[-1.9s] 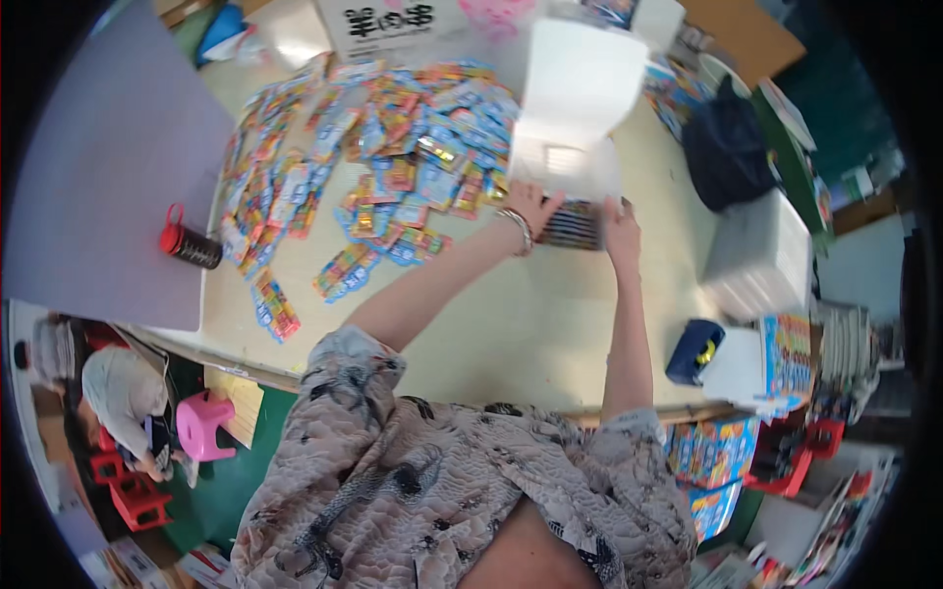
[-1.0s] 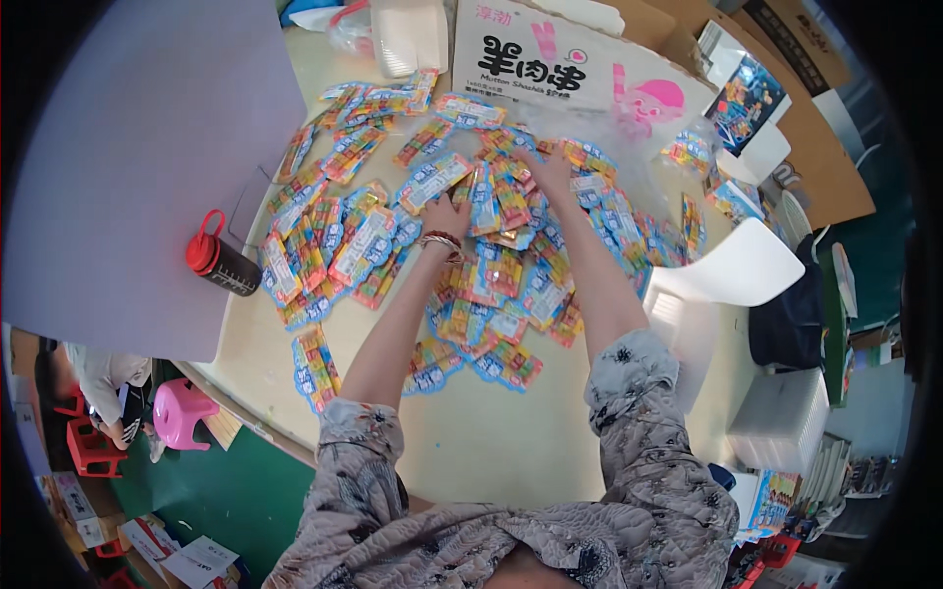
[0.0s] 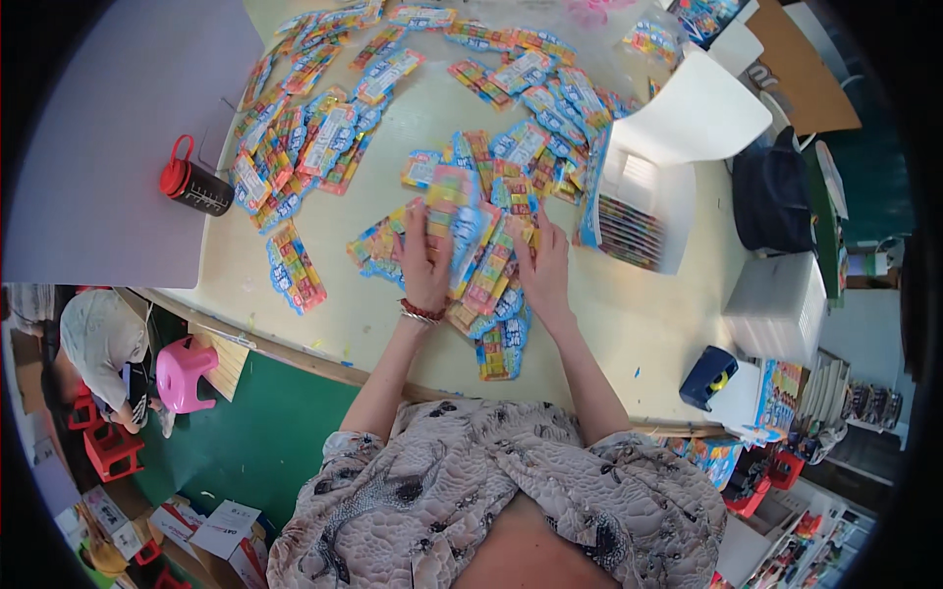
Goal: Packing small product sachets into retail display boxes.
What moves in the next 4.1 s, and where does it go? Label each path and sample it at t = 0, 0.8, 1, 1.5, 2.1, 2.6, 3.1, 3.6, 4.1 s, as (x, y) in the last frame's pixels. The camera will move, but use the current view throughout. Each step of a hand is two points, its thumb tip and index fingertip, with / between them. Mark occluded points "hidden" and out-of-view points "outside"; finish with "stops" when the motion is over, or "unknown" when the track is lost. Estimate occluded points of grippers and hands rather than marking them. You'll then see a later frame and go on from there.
stack of colorful candy sachets: (445, 203) (386, 287) (393, 292) (442, 317) (479, 360) (475, 333) (477, 344) (457, 340) (436, 342)
left hand: (451, 238)/(421, 206) (385, 306)/(374, 288) (393, 308)/(394, 291) (429, 337)/(375, 300) (463, 379)/(454, 362) (458, 348)/(447, 326) (458, 355)/(449, 321) (439, 354)/(426, 324) (415, 362)/(402, 326)
right hand: (515, 241)/(543, 212) (426, 278)/(450, 220) (457, 292)/(463, 246) (468, 323)/(469, 300) (513, 329)/(509, 319) (561, 275)/(537, 257) (528, 293)/(524, 286) (465, 264)/(486, 261) (450, 277)/(459, 222)

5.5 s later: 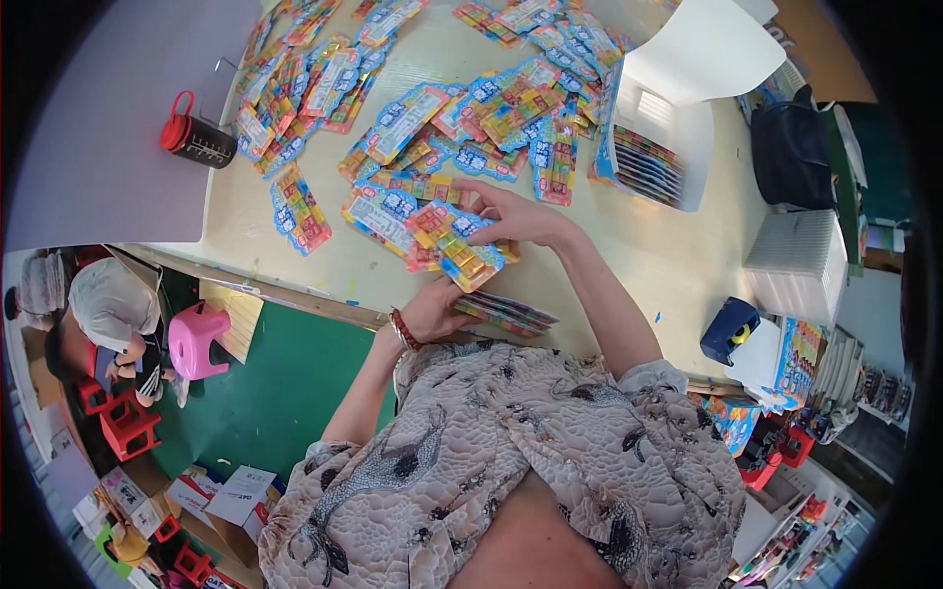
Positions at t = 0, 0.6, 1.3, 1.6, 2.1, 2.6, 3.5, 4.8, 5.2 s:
stack of colorful candy sachets: (504, 312) (478, 275) (484, 275) (483, 275) (487, 270) (492, 271) (484, 267) (488, 279) (487, 271)
colorful candy sachet: (554, 161) (554, 161) (549, 162) (536, 160) (484, 230) hidden hidden hidden hidden
left hand: (476, 323)/(486, 275) (467, 294)/(396, 219) (468, 297)/(462, 254) (469, 297)/(463, 255) (473, 279)/(465, 235) (478, 299)/(468, 247) (475, 299)/(450, 237) (470, 306)/(462, 246) (477, 301)/(442, 234)
right hand: (472, 241)/(456, 186) (494, 252)/(465, 228) (563, 190)/(548, 153) (531, 204)/(517, 155) (483, 233)/(478, 208) (527, 116)/(575, 98) (477, 222)/(463, 216) (486, 131)/(473, 102) (514, 222)/(503, 213)

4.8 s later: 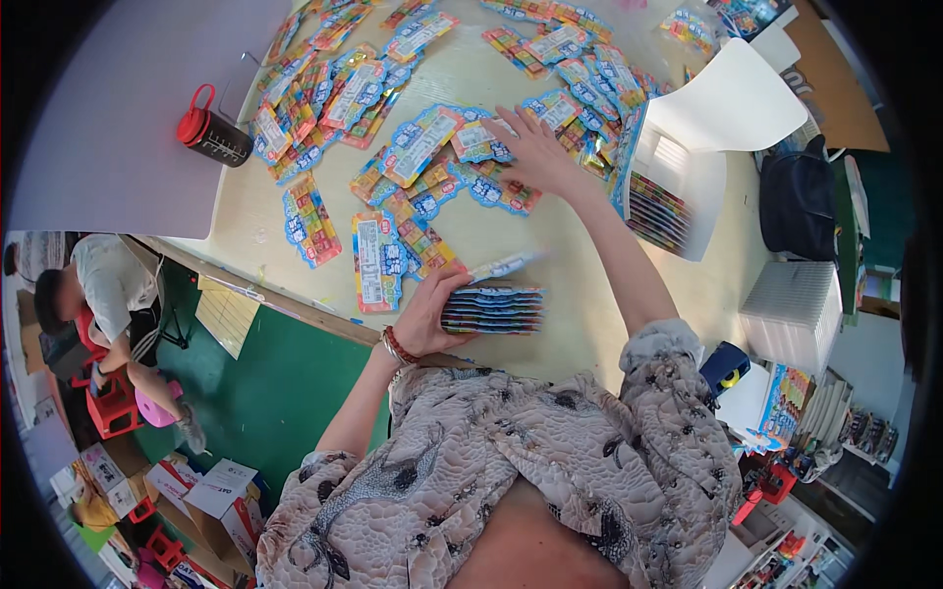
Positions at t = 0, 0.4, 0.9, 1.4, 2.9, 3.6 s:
stack of colorful candy sachets: (492, 309) (492, 302) (509, 319) (503, 305) (523, 305) (520, 309)
blue and white candy sachet: (377, 262) (377, 262) (377, 269) (506, 238) hidden hidden
left hand: (472, 333)/(470, 276) (480, 329)/(452, 263) (492, 345)/(497, 286) (488, 336)/(472, 262) (492, 339)/(480, 249) unknown
right hand: (503, 161)/(493, 130) (523, 256)/(512, 246) (377, 253)/(343, 262) (526, 228)/(513, 215) (576, 314)/(571, 276) (568, 308)/(564, 281)

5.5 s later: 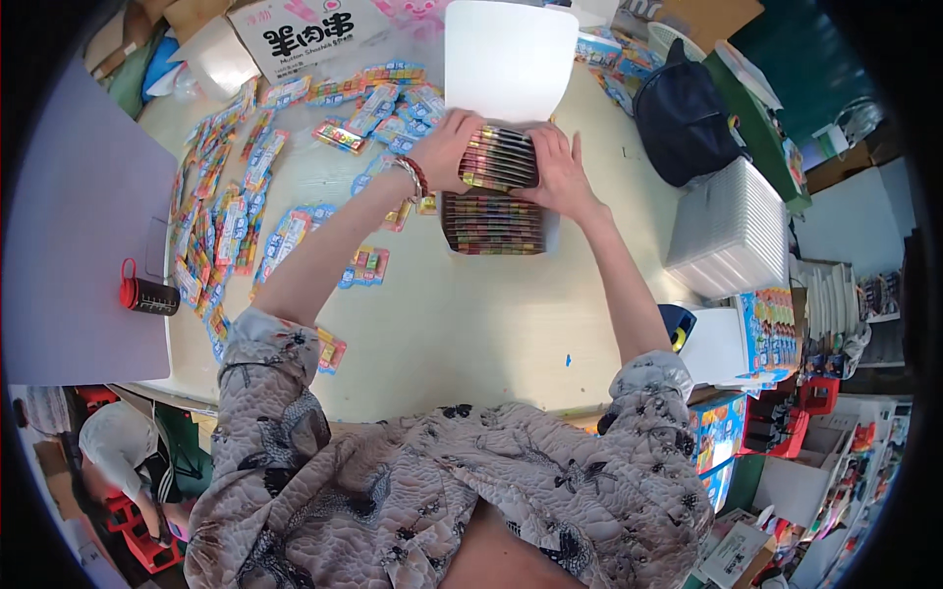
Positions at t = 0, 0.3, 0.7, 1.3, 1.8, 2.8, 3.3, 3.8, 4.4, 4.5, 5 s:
blue and white display box: (500, 184) (511, 187) (512, 175) (446, 303) (423, 316) (423, 326) (425, 323) (412, 307) (417, 304) (429, 288) (453, 258)
stack of colorful candy sachets: (498, 158) (510, 158) (505, 150) (451, 282) (425, 298) (431, 310) (428, 303) (418, 289) (426, 280) (431, 261) (452, 231)
left hand: (471, 178)/(483, 119) (472, 184)/(490, 126) (460, 161)/(451, 127) (374, 296)/(371, 290) (367, 353)/(335, 317) (367, 353)/(367, 321) (357, 350)/(360, 323) (434, 387)/(438, 357) (444, 389)/(444, 355) (463, 370)/(460, 336) (400, 199)/(399, 183)
right hand: (516, 190)/(528, 126) (492, 179)/(499, 132) (515, 155)/(532, 121) (503, 308)/(513, 319) (473, 278)/(476, 279) (380, 280)/(382, 267) (411, 253)/(417, 246) (468, 328)/(472, 321) (463, 304)/(499, 270) (481, 263)/(499, 244) (495, 200)/(495, 193)

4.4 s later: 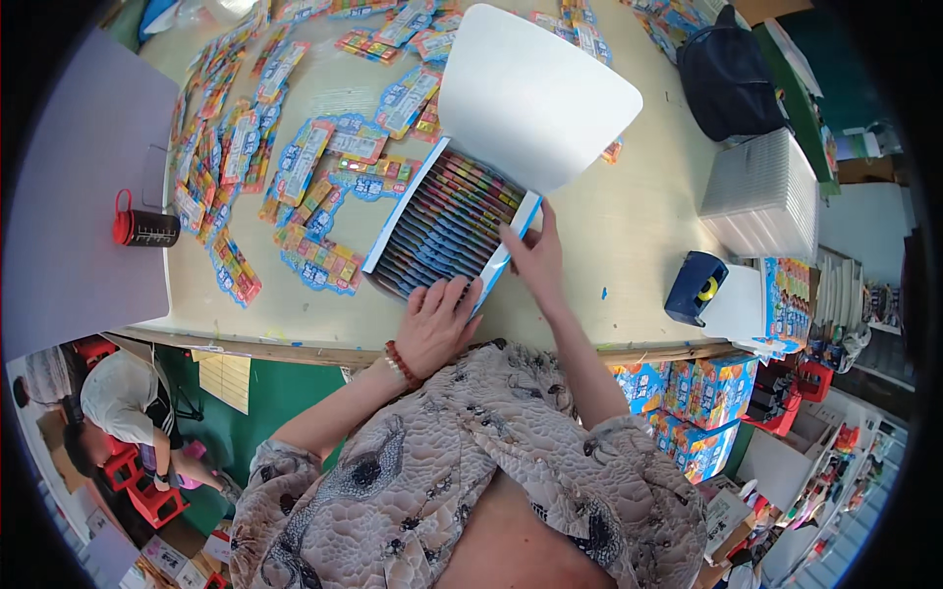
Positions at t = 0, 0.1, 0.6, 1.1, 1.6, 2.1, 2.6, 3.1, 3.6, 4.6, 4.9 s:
blue and white display box: (452, 224) (466, 208) (492, 178) (491, 184) (492, 191) stops
stack of colorful candy sachets: (466, 199) (473, 179) (495, 151) hidden hidden hidden hidden hidden hidden hidden hidden
left hand: (477, 317)/(482, 280) (498, 299)/(499, 261) (440, 113)/(438, 96) (420, 180)/(438, 157) (439, 259)/(446, 214) (435, 267)/(439, 246) (468, 264)/(495, 254) (468, 260)/(494, 252) (465, 260)/(492, 253) (495, 273)/(514, 244) (504, 268)/(514, 240)
right hand: (503, 228)/(541, 197) (524, 188)/(542, 171) (542, 126)/(542, 118) (556, 198)/(541, 176) (533, 264)/(535, 221) (536, 271)/(527, 253) (512, 276)/(518, 255) (707, 309)/(699, 313) (676, 327)/(670, 331) (511, 274)/(503, 277) (522, 278)/(506, 276)

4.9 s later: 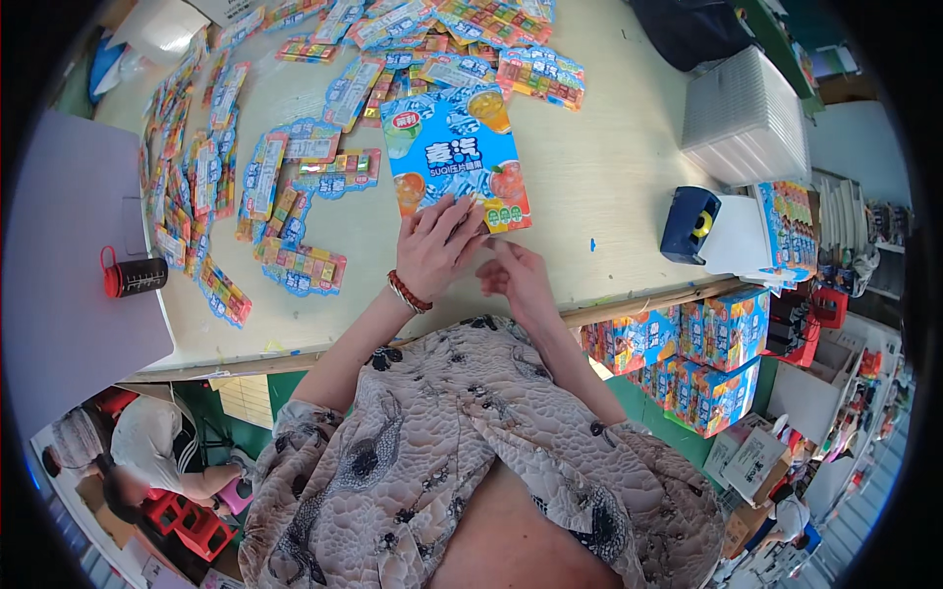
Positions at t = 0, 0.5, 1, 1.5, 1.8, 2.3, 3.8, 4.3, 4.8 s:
blue and white display box: (455, 162) (467, 164) (637, 300) (669, 361) (662, 341) (665, 354) (665, 354) (665, 354) hidden
flat folded display box: hidden hidden hidden hidden hidden (766, 232) (760, 223) (835, 220) (728, 93)
left hand: (479, 237)/(482, 207) (436, 205)/(408, 167) (534, 357)/(569, 284) (522, 285)/(543, 255) (485, 272)/(500, 247) (461, 279)/(473, 255) (434, 292)/(434, 269) (435, 284)/(438, 262) (593, 271)/(573, 167)
right hand: (501, 244)/(486, 245) (542, 143)/(523, 147) (653, 320)/(642, 283) (665, 385)/(665, 367) (666, 362)/(659, 355) (721, 341)/(724, 347) (755, 216)/(775, 209) (869, 263)/(869, 278) (807, 198)/(806, 197)

